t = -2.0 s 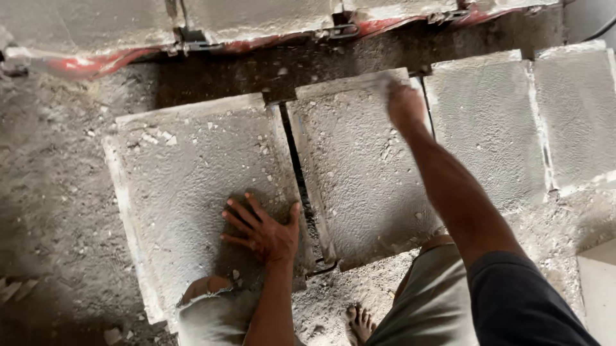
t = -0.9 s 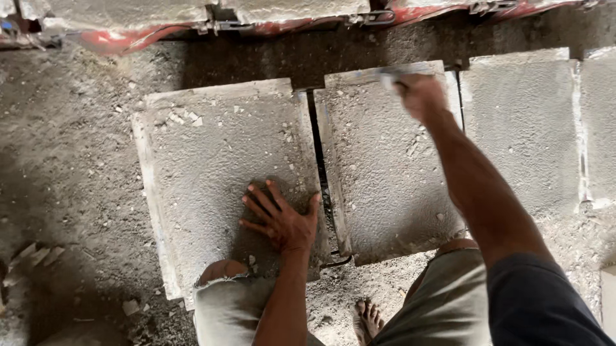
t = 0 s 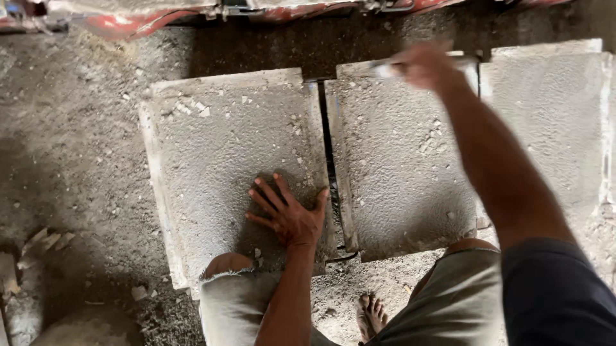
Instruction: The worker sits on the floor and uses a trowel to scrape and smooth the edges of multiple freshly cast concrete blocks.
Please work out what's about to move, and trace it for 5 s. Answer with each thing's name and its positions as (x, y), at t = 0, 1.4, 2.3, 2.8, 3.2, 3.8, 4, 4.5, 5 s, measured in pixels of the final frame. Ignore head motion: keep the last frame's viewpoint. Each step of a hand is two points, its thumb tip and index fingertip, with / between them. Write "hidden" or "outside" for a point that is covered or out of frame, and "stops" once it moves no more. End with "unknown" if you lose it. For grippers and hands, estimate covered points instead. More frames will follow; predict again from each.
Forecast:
small metal trowel with dark handle: (395, 69) (416, 70) (356, 75) (361, 79) (387, 256) (450, 294) (488, 273) (449, 253) (425, 270)
left hand: (328, 196)/(275, 180) (328, 196)/(277, 181) (329, 196)/(275, 181) (331, 197)/(278, 181) (327, 199)/(275, 182) (333, 197)/(292, 174) (368, 233)/(316, 179) (375, 249)/(329, 181) (380, 256)/(339, 186)
right hand: (395, 73)/(387, 73) (405, 74)/(403, 74) (337, 78)/(358, 90) (339, 75)/(360, 86) (384, 238)/(379, 242) (442, 284)/(438, 282) (476, 287)/(479, 282) (433, 260)/(432, 263) (425, 279)/(427, 273)

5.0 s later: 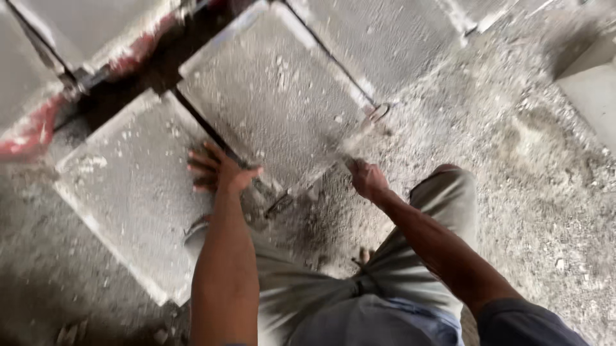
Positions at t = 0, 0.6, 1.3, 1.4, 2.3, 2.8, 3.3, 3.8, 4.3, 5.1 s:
small metal trowel with dark handle: (353, 166) (368, 134) (302, 187) (307, 202) (336, 194) (378, 169) (388, 122) (376, 102) (346, 69) (302, 19)
left hand: (267, 166)/(191, 132) (268, 166)/(196, 136) (267, 156)/(202, 129) (266, 154)/(199, 126) (267, 154)/(197, 128) (312, 121)/(266, 112) (312, 119)/(267, 111) stops
right hand: (357, 173)/(358, 168) (335, 182)/(329, 174) (312, 211)/(311, 202) (314, 216)/(309, 207) (309, 195)/(310, 194) (383, 182)/(377, 173) (400, 143)/(390, 133) (381, 116)/(373, 112) (355, 86)/(349, 85) (306, 33)/(303, 36)

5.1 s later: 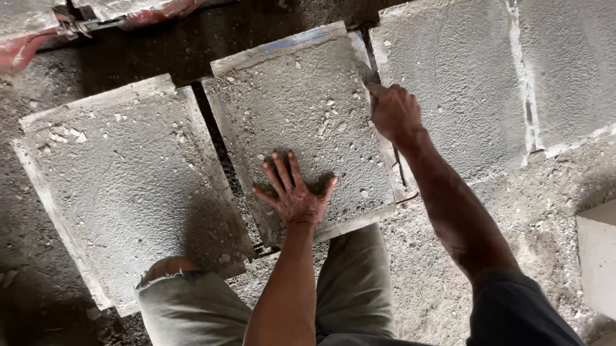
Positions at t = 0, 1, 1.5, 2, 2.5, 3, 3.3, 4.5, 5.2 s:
small metal trowel with dark handle: (372, 85) (382, 32) (376, 34) (371, 35) (408, 110) (423, 148) (459, 214) (424, 227) (416, 213)
left hand: (334, 184)/(291, 157) (337, 185)/(289, 157) (336, 184)/(288, 158) (336, 184)/(288, 158) (332, 183)/(288, 156) (331, 182)/(288, 154) (335, 182)/(290, 153) (364, 224)/(327, 166) (366, 226)/(329, 168)
right hand: (369, 104)/(364, 99) (374, 25)/(384, 42) (390, 53)/(371, 45) (370, 41)/(372, 46) (391, 129)/(395, 126) (409, 164)/(413, 158) (440, 216)/(438, 214) (417, 248)/(417, 232) (410, 235)/(407, 222)

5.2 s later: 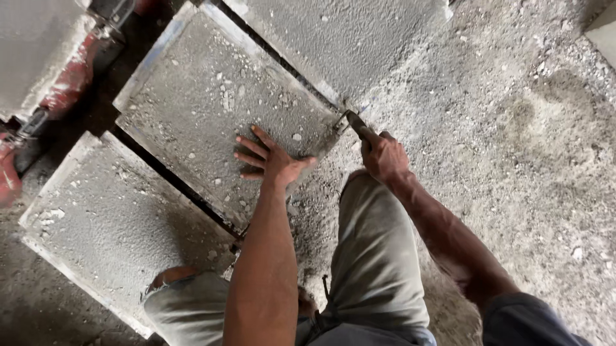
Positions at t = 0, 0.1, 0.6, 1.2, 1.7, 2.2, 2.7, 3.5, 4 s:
small metal trowel with dark handle: (362, 129) (363, 135) (364, 117) (324, 73) (309, 57) (290, 36) outside (369, 115) (356, 75)
right hand: (366, 151)/(361, 142) (370, 153)/(363, 143) (369, 133)/(362, 121) (335, 96)/(327, 89) (313, 73)/(311, 68) (284, 50)/(300, 47) (244, 13)/(243, 14) (385, 134)/(376, 120) (370, 92)/(356, 85)

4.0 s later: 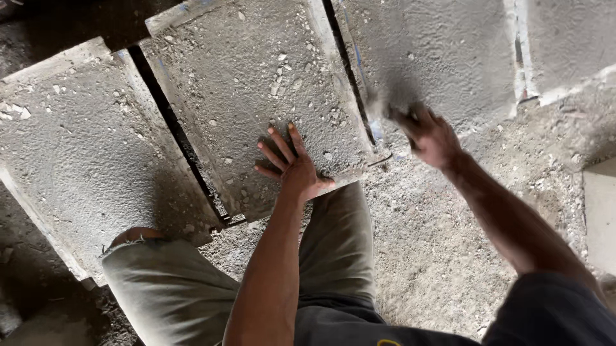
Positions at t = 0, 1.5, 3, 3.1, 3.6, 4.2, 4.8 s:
small metal trowel with dark handle: (401, 117) (339, 2) (431, 156) (474, 163) (508, 128) (495, 131) (511, 127)
left hand: (336, 189)/(289, 131) (340, 191)/(285, 136) (332, 192)/(284, 133) (332, 192)/(284, 134) (331, 190)/(284, 136) (333, 190)/(280, 135) (327, 190)/(278, 138)
right hand: (405, 139)/(397, 127) (350, 22)/(327, 3) (421, 160)/(425, 157) (461, 166)/(460, 165) (502, 137)/(494, 147) (491, 136)/(481, 149) (513, 132)/(506, 137)

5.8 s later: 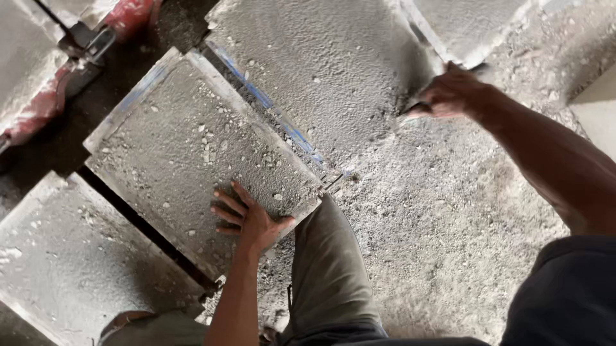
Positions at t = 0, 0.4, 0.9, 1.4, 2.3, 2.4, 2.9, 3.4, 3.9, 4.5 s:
small metal trowel with dark handle: (435, 96) (418, 96) (406, 116) (368, 166) (422, 109) (410, 127) (430, 99) (378, 159) (361, 188) (467, 249)
left hand: (298, 220)/(232, 186) (295, 215)/(230, 177) (291, 218)/(225, 178) (294, 219)/(229, 181) (295, 227)/(223, 183) (296, 228)/(223, 185) (295, 222)/(229, 184) (297, 217)/(231, 178) (299, 218)/(230, 180) (340, 170)/(298, 134)
right hand: (410, 114)/(436, 105) (401, 121)/(418, 118) (406, 132)/(412, 129) (363, 175)/(378, 172) (412, 126)/(425, 139) (407, 127)/(420, 140) (425, 111)/(428, 127) (383, 165)/(383, 171) (347, 188)/(353, 198) (449, 269)/(480, 229)

